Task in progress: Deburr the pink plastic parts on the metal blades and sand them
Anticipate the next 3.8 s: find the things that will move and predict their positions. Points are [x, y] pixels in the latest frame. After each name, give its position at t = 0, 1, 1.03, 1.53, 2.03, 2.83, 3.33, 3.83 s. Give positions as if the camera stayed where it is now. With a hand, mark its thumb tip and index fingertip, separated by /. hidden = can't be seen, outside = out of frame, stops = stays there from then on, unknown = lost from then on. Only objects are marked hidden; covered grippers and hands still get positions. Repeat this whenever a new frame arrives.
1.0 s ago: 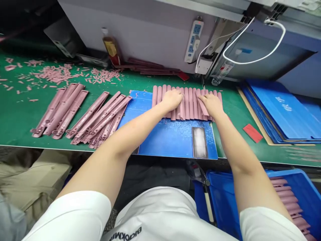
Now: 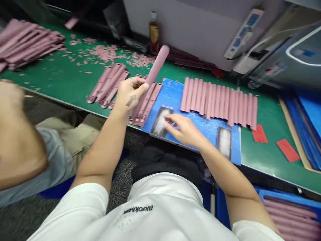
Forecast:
pink plastic shell: [152, 76] [162, 81] [163, 78] [174, 84] [268, 133] [251, 129] hidden hidden
pink plastic shell: hidden [145, 96] [145, 96] [146, 96] [140, 69] [189, 115] [186, 116] [198, 112]
left hand: [148, 86]/[144, 87] [143, 107]/[144, 106] [141, 107]/[142, 106] [153, 106]/[148, 104] [137, 88]/[144, 94] [185, 119]/[177, 125] [189, 124]/[177, 125] [184, 115]/[172, 125]
right hand: [163, 124]/[159, 120] [155, 96]/[161, 93] [156, 97]/[161, 94] [163, 102]/[168, 104] [256, 123]/[247, 136] [232, 129]/[232, 145] unknown

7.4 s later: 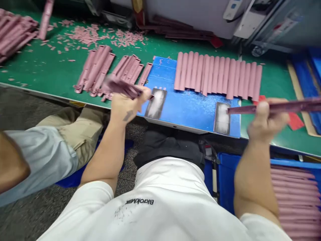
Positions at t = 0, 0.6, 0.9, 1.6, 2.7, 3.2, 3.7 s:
pink plastic shell: hidden [283, 101] [293, 107] [281, 87] [282, 74] [296, 65] [297, 112]
pink plastic shell: [125, 88] [130, 49] [125, 55] [140, 44] hidden [138, 29] [126, 67]
left hand: [151, 85]/[146, 91] [149, 61]/[145, 77] [149, 65]/[146, 76] [154, 57]/[146, 77] unknown

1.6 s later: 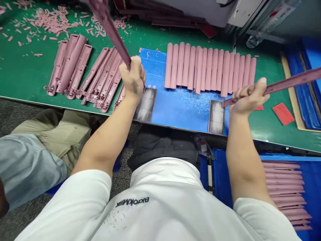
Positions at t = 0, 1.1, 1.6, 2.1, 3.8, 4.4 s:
pink plastic shell: [276, 87] [277, 74] [293, 66] [292, 117] [281, 88] [178, 65]
pink plastic shell: [116, 39] hidden [112, 20] [101, 69] hidden [153, 72]
right hand: [272, 83]/[251, 102] [257, 68]/[243, 92] [255, 78]/[241, 101] [246, 92]/[237, 111] [247, 85]/[233, 99] [166, 49]/[168, 53]

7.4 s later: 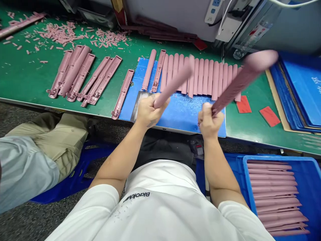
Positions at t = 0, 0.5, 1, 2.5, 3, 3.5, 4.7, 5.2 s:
pink plastic shell: [238, 84] [207, 89] [182, 93] [251, 105] [215, 101] [252, 102] [259, 110] [238, 110]
pink plastic shell: [170, 88] [168, 86] [105, 79] [86, 64] [137, 85] [126, 82] [99, 68] [122, 89]
left hand: [164, 94]/[150, 108] [164, 93]/[148, 109] [130, 88]/[129, 109] [136, 84]/[130, 105] [157, 97]/[146, 112] [151, 96]/[139, 112] [136, 83]/[122, 105] [136, 105]/[131, 116]
right hand: [211, 104]/[210, 120] [206, 104]/[208, 120] [188, 95]/[188, 94] [213, 103]/[213, 122] [203, 108]/[207, 122] [223, 106]/[218, 124] [231, 103]/[229, 123] [215, 118]/[219, 130]

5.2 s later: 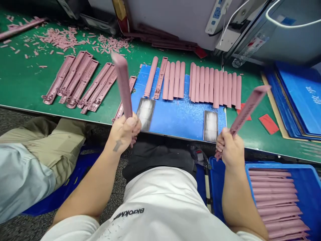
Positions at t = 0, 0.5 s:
pink plastic shell: [242, 119] [268, 146]
pink plastic shell: [125, 97] [132, 127]
left hand: [140, 113]/[134, 124] [143, 123]/[143, 114]
right hand: [218, 127]/[222, 138] [229, 137]/[233, 129]

